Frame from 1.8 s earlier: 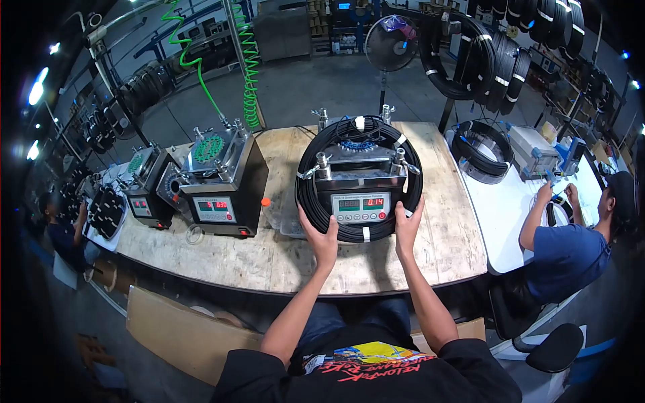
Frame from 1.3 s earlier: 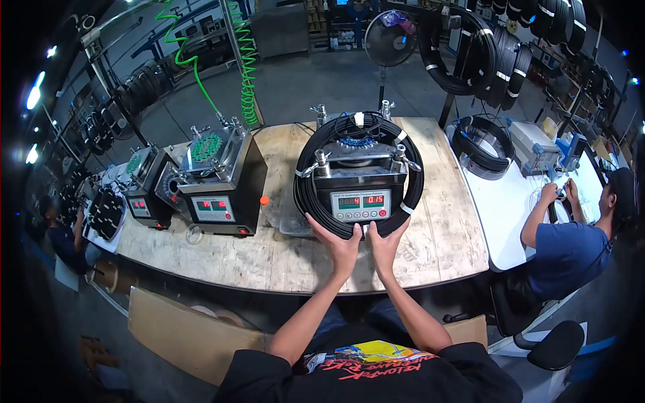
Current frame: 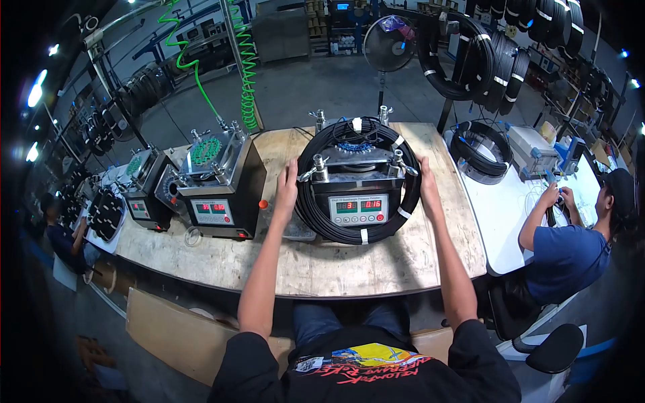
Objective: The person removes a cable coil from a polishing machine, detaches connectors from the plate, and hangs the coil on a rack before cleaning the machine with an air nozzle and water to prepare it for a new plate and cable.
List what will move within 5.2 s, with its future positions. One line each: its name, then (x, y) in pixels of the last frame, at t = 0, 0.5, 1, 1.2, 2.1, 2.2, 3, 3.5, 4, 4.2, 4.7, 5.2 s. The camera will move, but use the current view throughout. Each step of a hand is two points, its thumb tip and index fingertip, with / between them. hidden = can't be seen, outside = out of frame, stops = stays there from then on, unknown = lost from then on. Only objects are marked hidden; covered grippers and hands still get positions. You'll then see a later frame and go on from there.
left hand: (291, 161)/(298, 158) (307, 147)/(315, 150) (301, 167)/(297, 161) (305, 169)/(303, 165) (303, 172)/(297, 164) (301, 167)/(293, 157) (312, 106)/(315, 115) (314, 108)/(303, 112) (315, 103)/(316, 111) (312, 105)/(317, 115) (320, 120)/(312, 113) (321, 141)/(316, 125)
right hand: (424, 158)/(408, 158) (404, 137)/(395, 135) (423, 163)/(422, 154) (411, 167)/(416, 164) (411, 164)/(414, 176) (417, 156)/(418, 174) (386, 104)/(387, 112) (391, 104)/(393, 100) (401, 102)/(390, 106) (399, 102)/(391, 112) (386, 122)/(389, 112) (399, 136)/(397, 130)

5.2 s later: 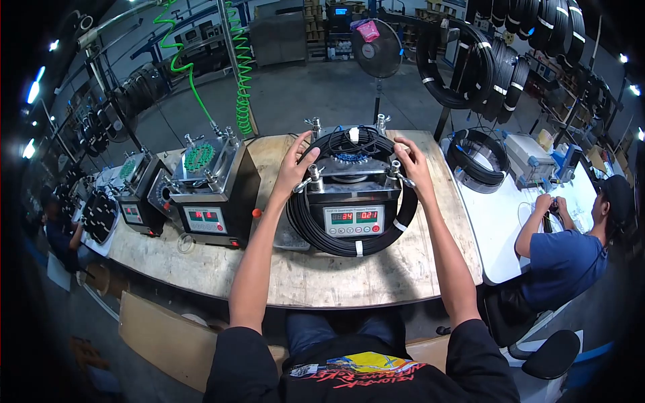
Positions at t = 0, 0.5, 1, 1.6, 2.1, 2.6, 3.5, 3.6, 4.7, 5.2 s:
left hand: (316, 150)/(311, 134) (311, 157)/(303, 145) (302, 165)/(308, 165) (300, 190)/(293, 181) (307, 198)/(295, 187) (307, 201)/(291, 186) (329, 234)/(289, 217) (332, 234)/(291, 218) (318, 220)/(283, 206) (282, 185)/(285, 185)
right hand: (396, 147)/(395, 140) (407, 160)/(398, 166) (411, 171)/(406, 169) (411, 182)/(411, 174) (407, 188)/(412, 178) (401, 200)/(410, 184) (391, 218)/(414, 204) (388, 221)/(414, 207) (406, 204)/(405, 199) (420, 176)/(405, 179)

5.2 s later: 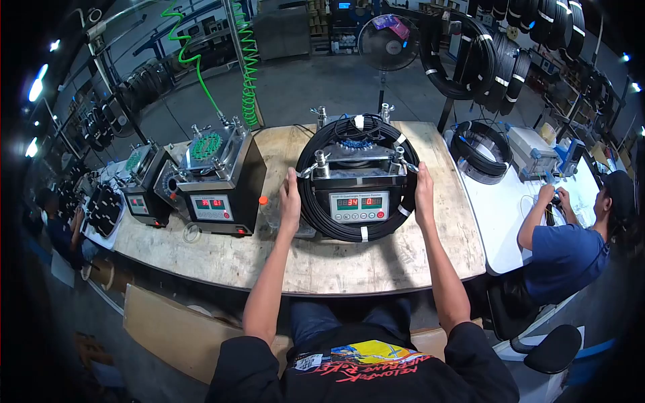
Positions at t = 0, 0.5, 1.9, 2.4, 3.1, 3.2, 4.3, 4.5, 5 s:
left hand: (288, 171)/(292, 172) (300, 155)/(309, 157) (328, 153)/(309, 109) (324, 153)/(292, 125) (317, 172)/(310, 158) (319, 174)/(307, 155) (333, 194)/(297, 165) (330, 192)/(300, 167) (306, 161)/(301, 170)
right hand: (424, 163)/(409, 166) (418, 147)/(407, 144) (384, 137)/(396, 110) (397, 149)/(418, 122) (405, 166)/(408, 150) (405, 168)/(410, 149) (395, 185)/(423, 160) (396, 186)/(418, 163) (409, 161)/(416, 166)

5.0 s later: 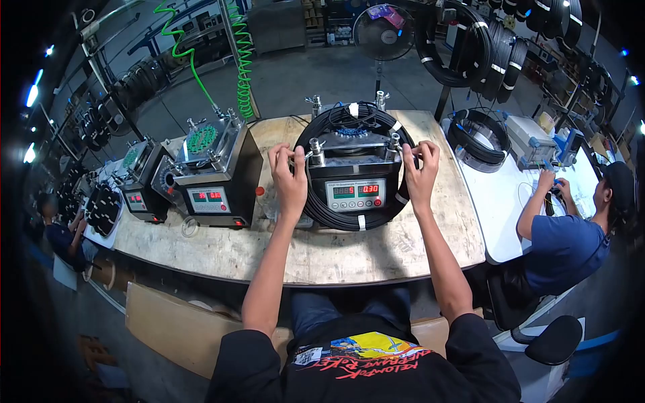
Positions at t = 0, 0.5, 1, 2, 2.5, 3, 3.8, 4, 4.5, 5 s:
left hand: (301, 150)/(296, 158) (313, 132)/(303, 113) (299, 123)/(292, 106) (307, 124)/(303, 115) (306, 124)/(298, 110) (304, 97)/(308, 98) (314, 85)/(332, 94) (311, 90)/(329, 97) (302, 160)/(300, 155) (331, 164)/(328, 157)
right hand: (405, 147)/(412, 152) (394, 125)/(402, 109) (380, 83)/(391, 93) (373, 95)/(383, 80) (369, 87)/(368, 78) (382, 117)/(390, 97) (381, 118)/(391, 99) (385, 118)/(392, 102) (386, 122)/(393, 112) (406, 141)/(409, 127)

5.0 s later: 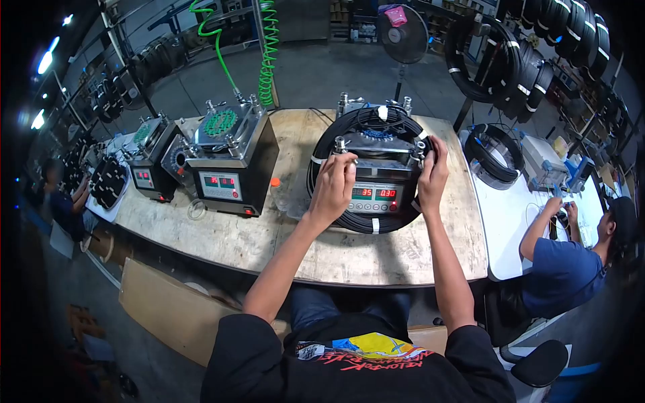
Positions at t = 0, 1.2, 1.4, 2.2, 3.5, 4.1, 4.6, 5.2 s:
left hand: (356, 166)/(354, 158) (358, 165)/(331, 127) (358, 165)/(330, 127) (357, 165)/(329, 128) (367, 106)/(370, 100) (368, 108)/(363, 105) (361, 94)/(350, 97) (352, 122)/(362, 129)
right hand: (431, 151)/(435, 138) (391, 134)/(396, 115) (388, 97)/(386, 82) (392, 112)/(390, 108) (399, 96)/(406, 102) (399, 96)/(407, 100) (412, 100)/(416, 107) (423, 136)/(424, 132)

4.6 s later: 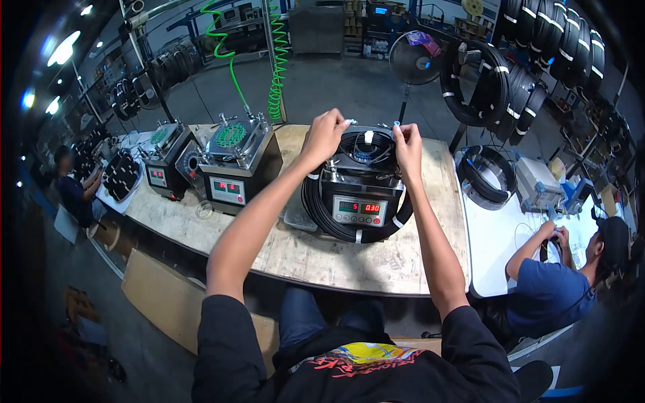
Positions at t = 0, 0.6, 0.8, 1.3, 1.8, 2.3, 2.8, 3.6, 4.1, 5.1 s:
black cable coil with white tape: (358, 185) (356, 190) (356, 187) (360, 188) (362, 183) (344, 287) stops
square metal polishing plate with blue ring: (365, 157) (365, 157) (365, 157) (365, 157) (365, 157) (365, 157) (365, 157) (358, 137) (348, 119) (340, 110)
left hand: (348, 121)/(340, 123) (337, 146)/(347, 151) (328, 149)/(337, 144) (313, 166)/(317, 152) (316, 174)/(314, 142) (304, 273)/(307, 247) (314, 246)/(312, 235) (341, 151)/(342, 135) (326, 137)/(319, 139) (256, 108)/(256, 111)
right hand: (395, 126)/(399, 132) (398, 160)/(400, 156) (414, 162)/(414, 151) (416, 174)/(416, 161) (415, 179)/(424, 157) (390, 279)/(396, 261) (394, 255)/(397, 237) (393, 129)/(389, 136) (382, 125)/(384, 122) (398, 140)/(394, 135)

